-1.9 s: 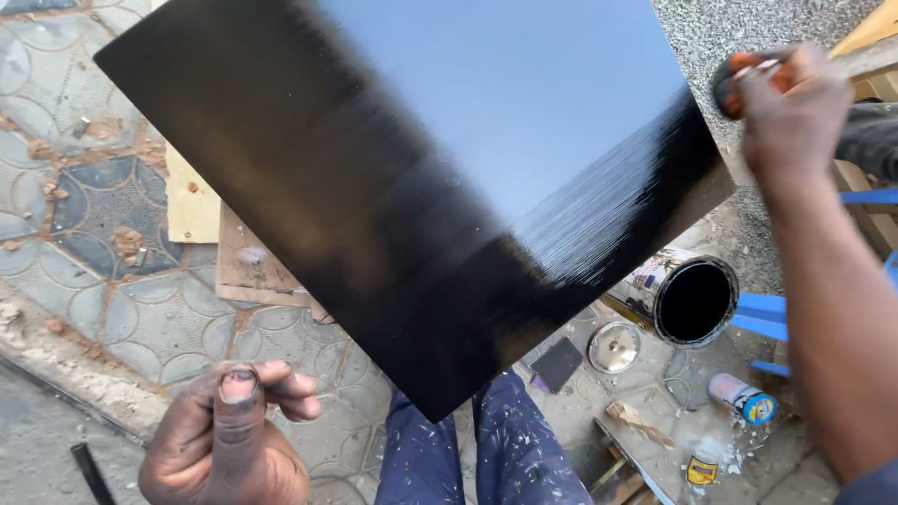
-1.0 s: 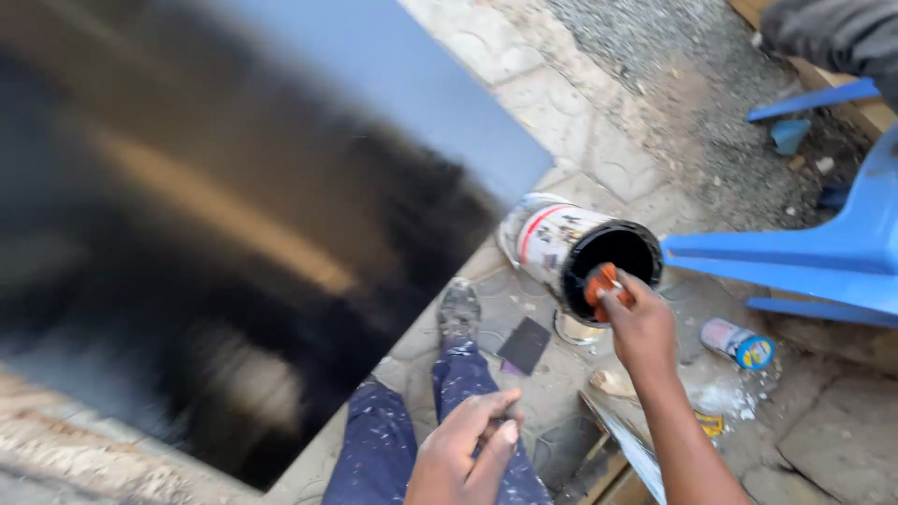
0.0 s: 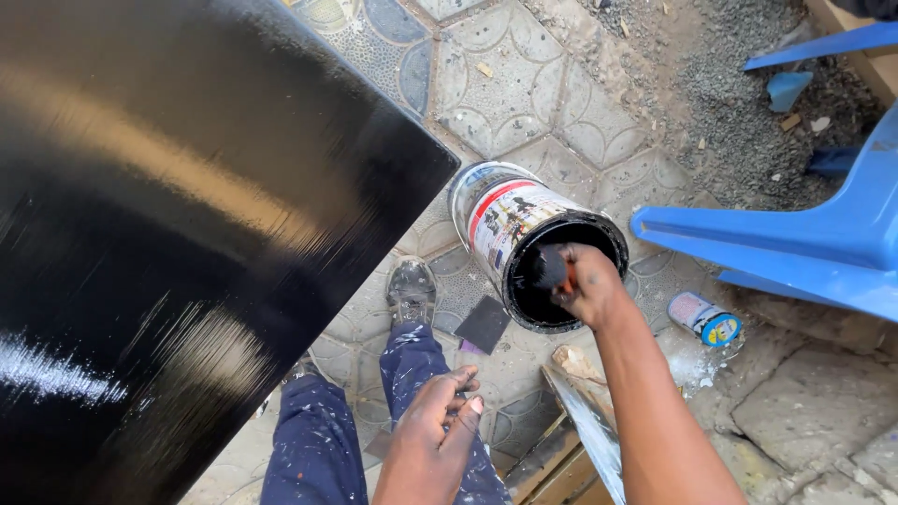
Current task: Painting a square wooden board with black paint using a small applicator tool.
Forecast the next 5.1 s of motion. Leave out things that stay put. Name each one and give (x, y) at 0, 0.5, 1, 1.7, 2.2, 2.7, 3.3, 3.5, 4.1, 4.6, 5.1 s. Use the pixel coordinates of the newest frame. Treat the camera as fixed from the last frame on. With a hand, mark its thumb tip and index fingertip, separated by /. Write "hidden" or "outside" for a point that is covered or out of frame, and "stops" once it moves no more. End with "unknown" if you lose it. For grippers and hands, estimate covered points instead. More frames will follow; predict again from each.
orange and black paint applicator pad: (553, 268) (543, 284) (548, 313) (273, 206) outside (130, 413) (77, 479) (286, 211) outside (547, 271) (541, 246)
left hand: (474, 408)/(475, 377) (465, 416)/(467, 385) (363, 494)/(384, 493) outside outside outside outside outside outside (427, 467)/(433, 447) (477, 419)/(475, 389)
right hand: (562, 253)/(555, 254) (553, 275)/(544, 274) (550, 321)/(528, 282) (264, 214)/(267, 215) (419, 3)/outside (156, 419)/(124, 411) (107, 485)/(77, 484) (311, 211)/(317, 238) outside (547, 282)/(563, 255) (540, 249)/(547, 247)

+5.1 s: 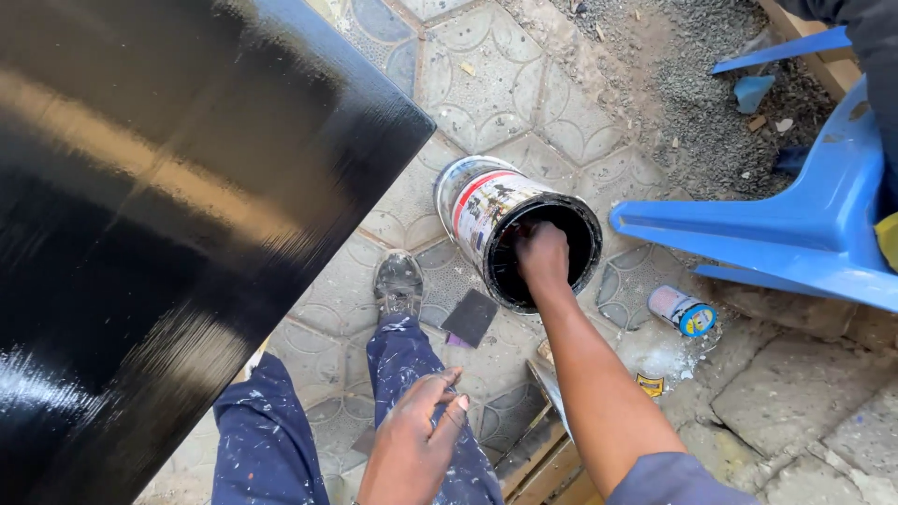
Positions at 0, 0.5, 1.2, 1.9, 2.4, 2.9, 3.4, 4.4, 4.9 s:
orange and black paint applicator pad: (525, 238) (535, 254) (542, 258) (378, 231) (221, 111) outside (22, 425) outside (182, 101)
left hand: (458, 408)/(457, 378) (463, 395)/(461, 369) (487, 303)/(483, 276) outside outside outside outside outside outside
right hand: (524, 241)/(531, 239) (547, 238)/(540, 239) (548, 250)/(546, 249) (386, 204)/(381, 211) (227, 134)/(210, 117) outside (51, 425)/(18, 421) outside (201, 100)/(199, 121)

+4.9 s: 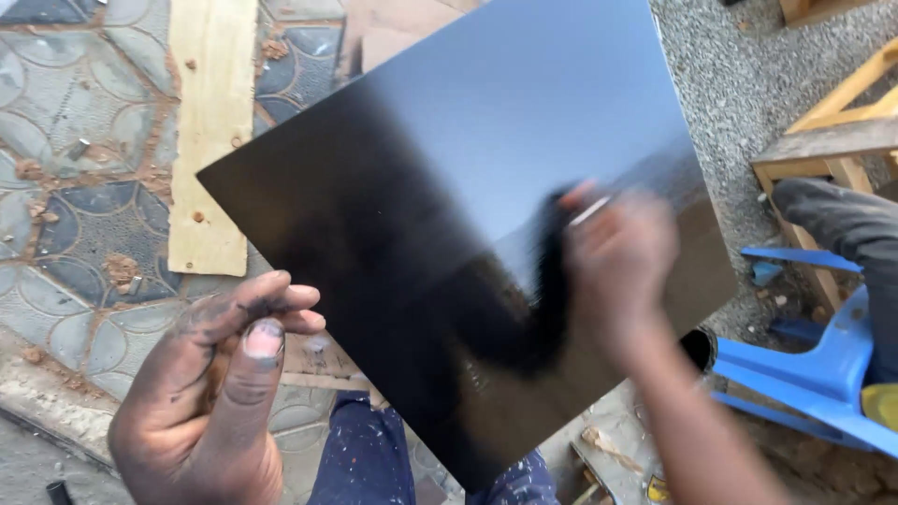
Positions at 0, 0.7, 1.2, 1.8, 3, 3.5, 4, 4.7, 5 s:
orange and black paint applicator pad: (578, 205) (482, 412) (669, 358) hidden (798, 377) (542, 220) (627, 187) (619, 188) (572, 203)
left hand: (276, 343)/(265, 295) (431, 429)/(432, 390) (650, 472)/(650, 469) (652, 450)/(646, 446) (667, 503)/outside (357, 399)/(372, 409) (310, 322)/(325, 327) (262, 295)/(282, 305) (281, 294)/(303, 305)
right hand: (592, 209)/(589, 221) (486, 416)/(487, 389) (674, 363)/(671, 351) (639, 345)/(640, 348) (805, 373)/(779, 343) (552, 215)/(557, 206) (625, 191)/(624, 198) (615, 190)/(609, 190) (571, 211)/(565, 214)

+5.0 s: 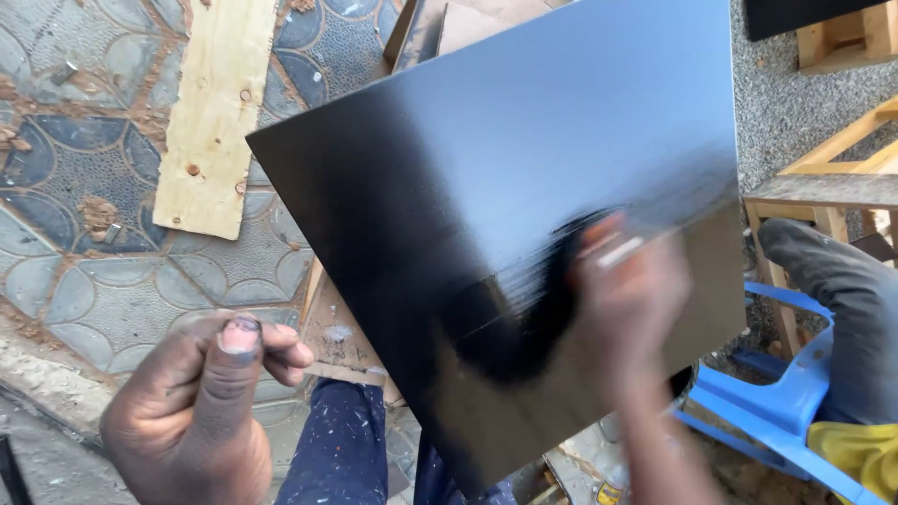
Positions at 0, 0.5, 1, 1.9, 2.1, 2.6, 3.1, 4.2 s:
orange and black paint applicator pad: (600, 238) (799, 159) (644, 228) (658, 428) (650, 420) (621, 374) (610, 369) hidden
left hand: (249, 333)/(277, 346) (248, 337)/(266, 348) (268, 371)/(307, 365) outside outside/(635, 500) (603, 497)/(597, 470) (573, 480)/(566, 457) (596, 473)/(591, 436)
right hand: (598, 248)/(590, 249) (784, 161)/(789, 155) (650, 232)/(638, 235) (661, 435)/(664, 421) (649, 430)/(655, 416) (629, 380)/(625, 376) (617, 376)/(614, 369) (612, 375)/(614, 376)

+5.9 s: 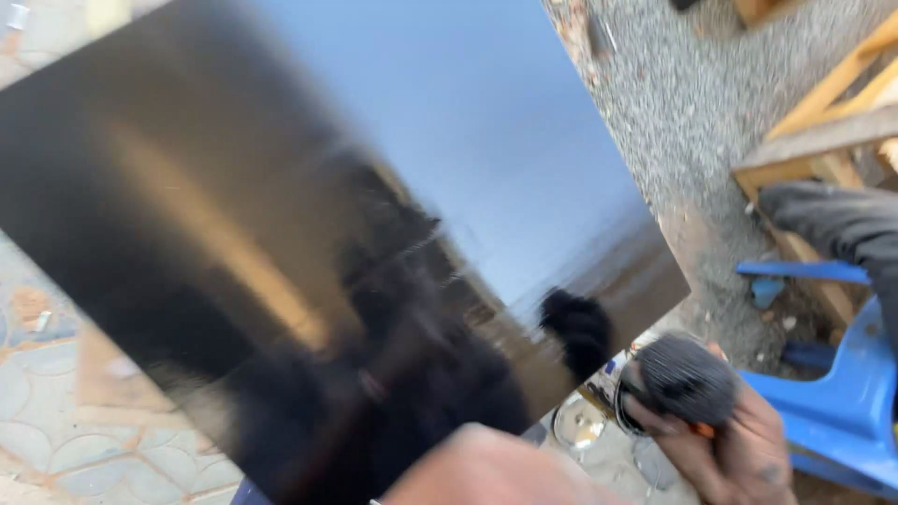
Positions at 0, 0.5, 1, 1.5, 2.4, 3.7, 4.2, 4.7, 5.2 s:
orange and black paint applicator pad: (683, 383) (462, 243) (388, 279) (396, 310) hidden (596, 385) (586, 339) (572, 346) (575, 368)
left hand: (527, 493)/(554, 489) (117, 278)/(160, 239) (101, 278)/(146, 217) (161, 243)/(190, 198) (189, 271)/(233, 219) (495, 463)/(510, 434) (586, 454)/(575, 419) (587, 432)/(570, 396) (582, 375)/(558, 365)
right hand: (688, 376)/(671, 351) (485, 240)/(479, 226) (420, 290)/(396, 273) (415, 310)/(398, 311) (262, 379)/(259, 370) (589, 395)/(594, 376) (591, 346)/(589, 342) (585, 348)/(577, 351) (584, 362)/(577, 353)

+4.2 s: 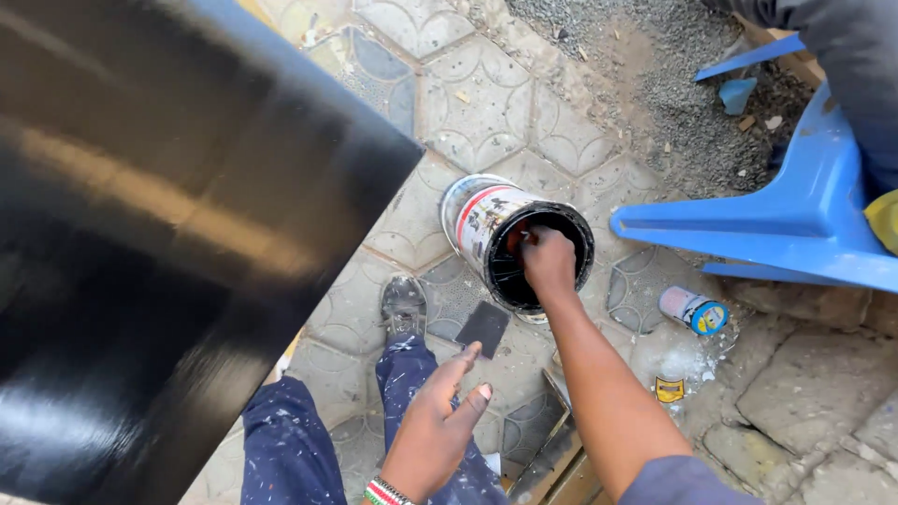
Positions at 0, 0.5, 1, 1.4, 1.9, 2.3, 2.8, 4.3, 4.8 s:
orange and black paint applicator pad: (523, 238) (515, 250) (519, 276) (533, 283) (317, 218) (13, 198) (118, 124) outside (27, 280)
left hand: (482, 394)/(477, 352) (480, 368)/(469, 326) (480, 296)/(472, 287) (491, 299)/(481, 291) (120, 467)/(169, 469) outside outside outside outside
right hand: (529, 244)/(531, 240) (531, 247)/(524, 253) (526, 265)/(518, 257) (531, 265)/(538, 264) (329, 191)/(291, 179) (31, 186)/(0, 159) (104, 112)/(142, 124) (13, 258)/outside (42, 284)/(32, 287)

